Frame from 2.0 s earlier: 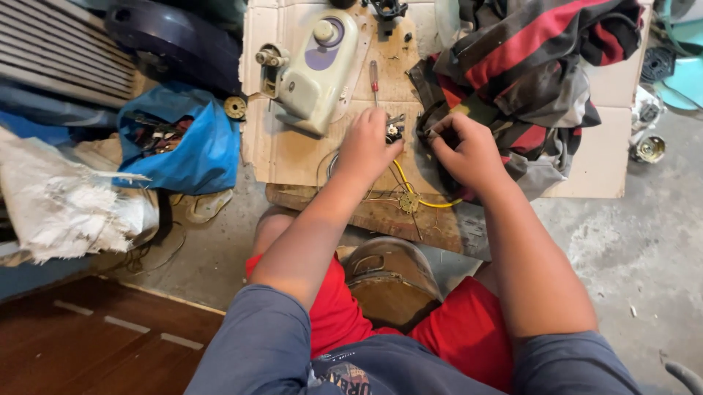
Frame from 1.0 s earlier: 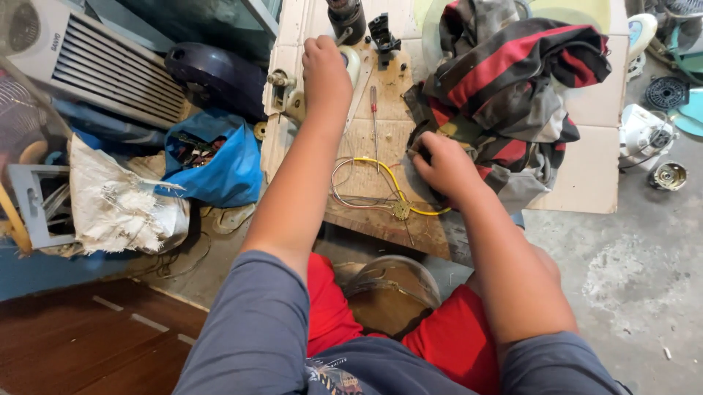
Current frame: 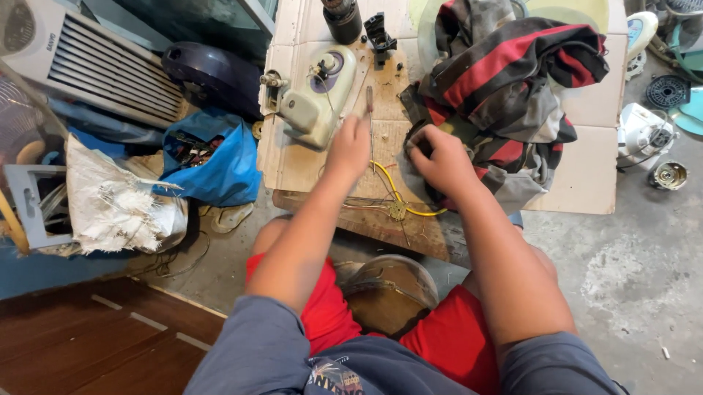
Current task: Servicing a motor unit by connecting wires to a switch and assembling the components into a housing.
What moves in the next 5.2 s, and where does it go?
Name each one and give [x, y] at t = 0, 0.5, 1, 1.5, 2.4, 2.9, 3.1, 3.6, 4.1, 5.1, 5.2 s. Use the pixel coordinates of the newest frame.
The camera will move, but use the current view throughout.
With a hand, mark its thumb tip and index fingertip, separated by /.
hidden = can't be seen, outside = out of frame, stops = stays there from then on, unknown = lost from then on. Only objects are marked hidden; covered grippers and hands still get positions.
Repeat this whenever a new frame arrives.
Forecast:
thin brass contact strip: hidden [384, 144] [354, 149] [381, 161] [382, 165] [384, 162] stops
small dark piece of sandpaper: hidden [416, 138] [414, 139] [395, 150] [385, 164] [389, 154] [387, 152] [388, 154] [390, 148] [379, 156] [388, 146]
left hand: [369, 122]/[365, 124] [383, 158]/[383, 151] [356, 157]/[353, 162] [376, 170]/[374, 157] [379, 178]/[369, 168] [380, 174]/[375, 165] [380, 173]/[375, 169] stops
right hand: [413, 155]/[415, 145] [419, 142]/[420, 136] [420, 138]/[420, 137] [401, 156]/[404, 147] [389, 176]/[385, 170] [392, 161]/[392, 160] [393, 158]/[392, 157] [394, 166]/[387, 159] [399, 156]/[393, 151] [389, 168]/[381, 164] [401, 152]/[393, 148]

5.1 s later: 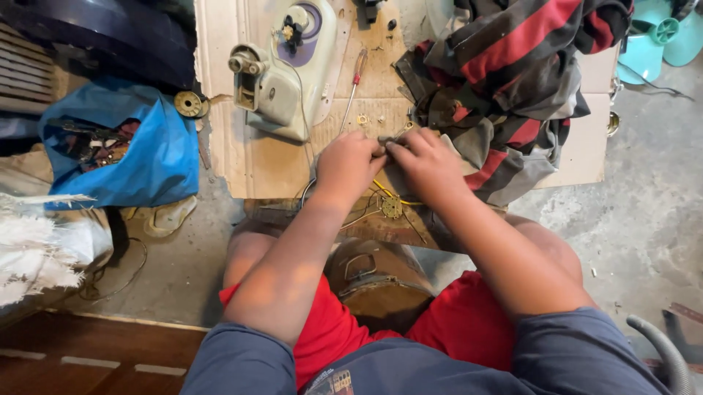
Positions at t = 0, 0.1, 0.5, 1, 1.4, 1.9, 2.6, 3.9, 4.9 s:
small dark piece of sandpaper: [387, 140] [399, 127] [392, 140] [397, 128] [385, 142] [401, 142] [404, 134] [396, 145] [388, 145]
right hand: [401, 155]/[390, 150] [416, 134]/[406, 130] [400, 146]/[395, 140] [416, 139]/[403, 133] [404, 153]/[392, 147] [414, 153]/[401, 145] [417, 146]/[407, 141] [407, 153]/[400, 149] [389, 140]/[396, 146]

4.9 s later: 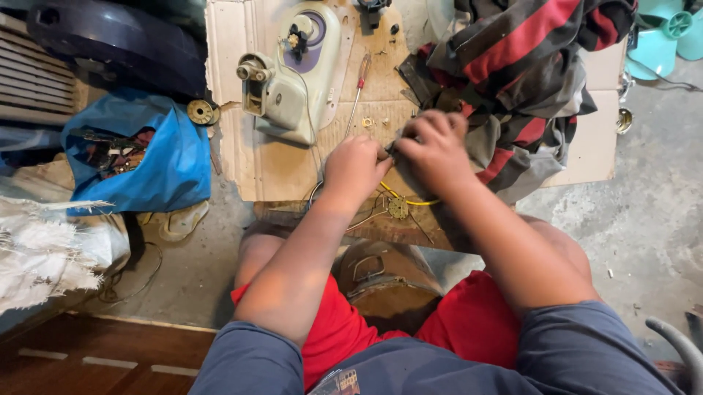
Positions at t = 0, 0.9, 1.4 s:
right hand: [394, 142]/[401, 148] [400, 138]/[401, 146] [415, 133]/[408, 131]

